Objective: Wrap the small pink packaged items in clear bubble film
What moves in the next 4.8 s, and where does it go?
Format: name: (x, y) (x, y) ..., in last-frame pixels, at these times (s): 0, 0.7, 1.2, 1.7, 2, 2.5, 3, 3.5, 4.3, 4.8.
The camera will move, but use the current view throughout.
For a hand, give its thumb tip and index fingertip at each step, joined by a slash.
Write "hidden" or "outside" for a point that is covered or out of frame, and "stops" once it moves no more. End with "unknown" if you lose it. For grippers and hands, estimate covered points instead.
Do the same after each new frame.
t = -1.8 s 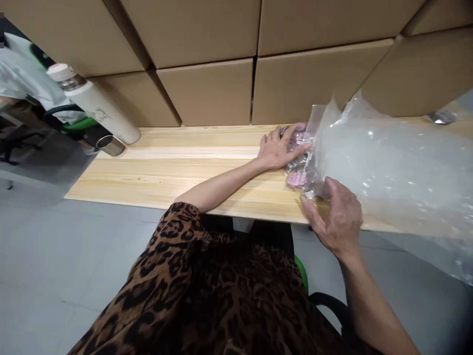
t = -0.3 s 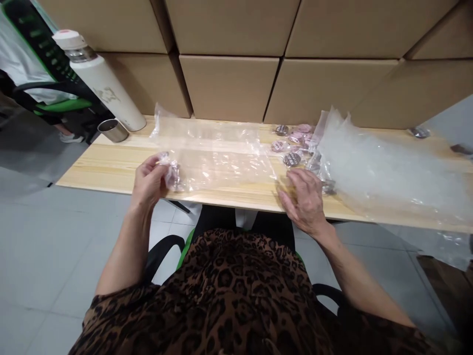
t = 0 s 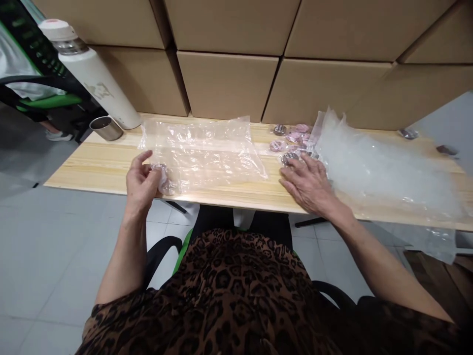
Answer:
clear bubble film sheet: (203, 155) (227, 157) (231, 162) (228, 159) (228, 163) stops
small pink packet: (310, 173) (310, 173) (310, 173) (310, 173) (310, 173) (310, 173) (310, 173) (310, 173) (332, 183) (345, 182)
stack of bubble film sheets: (388, 173) (388, 173) (388, 173) (388, 173) (388, 173) (388, 173) (410, 170) (443, 170) (427, 169) (427, 169)
left hand: (165, 171)/(154, 152) (186, 166)/(179, 161) (230, 188)/(227, 170) (230, 190)/(226, 172) (232, 192)/(226, 172) (216, 170)/(207, 152) (210, 170)/(203, 155) (209, 169)/(200, 154) (243, 194)/(246, 168) (317, 218)/(315, 202)
right hand: (284, 181)/(280, 172) (259, 193)/(257, 192) (282, 160)/(287, 171) (282, 144)/(284, 147) (234, 173)/(235, 157) (252, 166)/(251, 154) (317, 149)/(312, 140) (337, 148)/(328, 141) (318, 191)/(319, 165) (338, 184)/(336, 166)

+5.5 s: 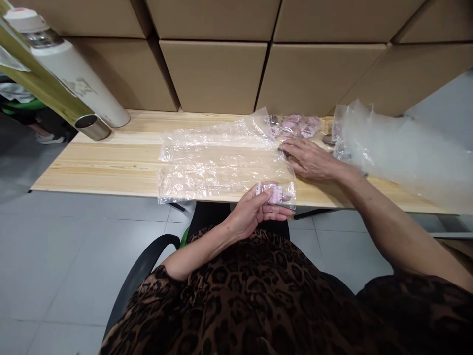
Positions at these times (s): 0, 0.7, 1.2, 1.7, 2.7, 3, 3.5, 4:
clear bubble film sheet: (222, 163) (222, 163) (222, 163) (222, 163) (222, 163) (218, 159) (252, 172) (251, 173)
small pink packet: (273, 193) (265, 188) (263, 182) (263, 184) (258, 179) (258, 161) (280, 147) (246, 139)
small dark round packet: (285, 151) (303, 142) (275, 180) (269, 186) (257, 185) (257, 163) (279, 148) (246, 140)
left hand: (278, 188)/(277, 186) (270, 184)/(265, 186) (269, 174)/(270, 170) (272, 189)/(270, 171) (251, 178)/(252, 179) (253, 193)/(248, 178) (277, 221)/(273, 205) (275, 220)/(272, 201)
right hand: (288, 161)/(276, 149) (301, 146)/(296, 147) (272, 186)/(273, 185) (265, 191)/(267, 176) (252, 185)/(253, 181) (253, 158)/(257, 161) (279, 142)/(282, 146) (241, 136)/(246, 139)

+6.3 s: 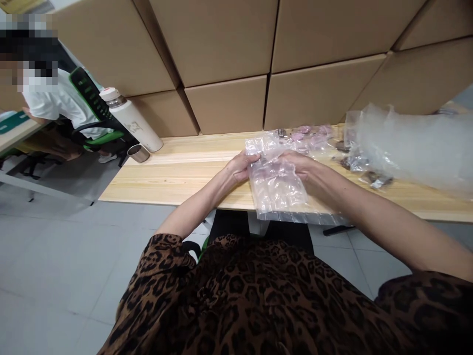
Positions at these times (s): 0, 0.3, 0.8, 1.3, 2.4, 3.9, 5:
clear bubble film sheet: (277, 182) (280, 183) (278, 183) (289, 183) (260, 145) (254, 137) (239, 131)
left hand: (263, 157)/(260, 150) (264, 158)/(257, 151) (259, 142)/(264, 151) (274, 153)/(275, 151) (240, 137)/(256, 133) (249, 123)/(253, 118) (243, 136)/(234, 119)

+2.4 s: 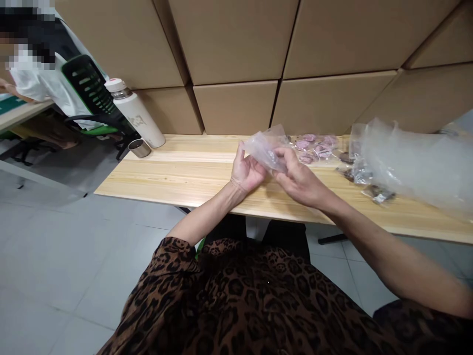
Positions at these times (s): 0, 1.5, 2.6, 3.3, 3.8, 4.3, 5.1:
clear bubble film sheet: (266, 150) (260, 142) (244, 135) (262, 165) (254, 161) (211, 147) (213, 144)
left hand: (246, 141)/(263, 138) (257, 127)/(261, 122) (252, 139)/(243, 121) (262, 170)/(270, 166) (250, 153)/(243, 147) (206, 145)/(212, 137) (209, 157)/(220, 151)
right hand: (271, 176)/(266, 154) (262, 170)/(272, 172) (282, 160)/(283, 130) (280, 140)/(264, 150) (253, 150)/(261, 151) (251, 156)/(256, 147) (245, 163)/(250, 154)

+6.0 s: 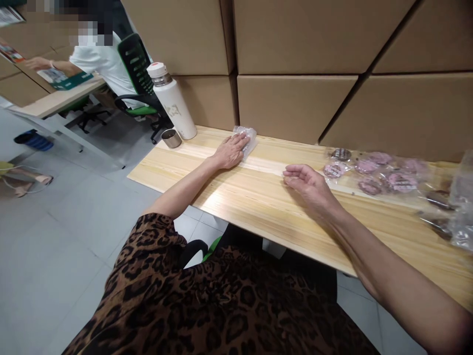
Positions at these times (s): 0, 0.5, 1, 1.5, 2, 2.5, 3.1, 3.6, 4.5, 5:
clear bubble film sheet: hidden hidden hidden outside outside outside (375, 223) (327, 269) (362, 274) (367, 265)
left hand: (239, 154)/(249, 139) (246, 143)/(251, 132) (254, 140)/(249, 130) (287, 162)/(281, 136) (346, 225)/(352, 193) (338, 228)/(348, 200) (332, 207)/(333, 185) (299, 222)/(308, 199) (307, 235)/(312, 203) (252, 195)/(251, 182)
right hand: (281, 179)/(286, 170) (294, 173)/(298, 163) outside outside outside outside (361, 236)/(368, 216) (383, 234)/(380, 229) (420, 234)/(415, 239) unknown

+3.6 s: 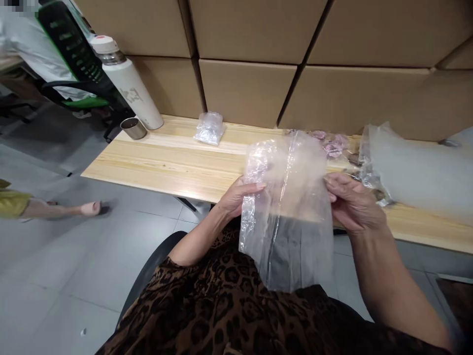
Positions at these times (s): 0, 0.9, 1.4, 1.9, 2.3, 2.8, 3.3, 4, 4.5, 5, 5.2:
clear bubble film sheet: (288, 209) (304, 185) (305, 177) (274, 187) (270, 187) stops
small pink packet: (291, 145) (291, 145) (291, 145) (291, 145) (291, 145) (293, 144) (295, 136) (259, 176) (267, 190) (273, 192) (271, 180)
small dark round packet: (294, 133) (294, 133) (294, 133) (294, 133) (294, 133) (294, 133) (294, 132) (256, 172) (266, 193) (269, 199) (270, 183)
left hand: (267, 185)/(273, 170) (274, 190)/(276, 171) (227, 171)/(224, 160) (209, 182)/(216, 178) (213, 180)/(220, 177) (216, 182)/(222, 181) (217, 182)/(222, 182) (238, 164)/(256, 165) (262, 178)/(273, 172) (273, 185)/(281, 178) (267, 178)/(264, 163)
right hand: (322, 182)/(321, 181) (337, 165)/(336, 172) unknown

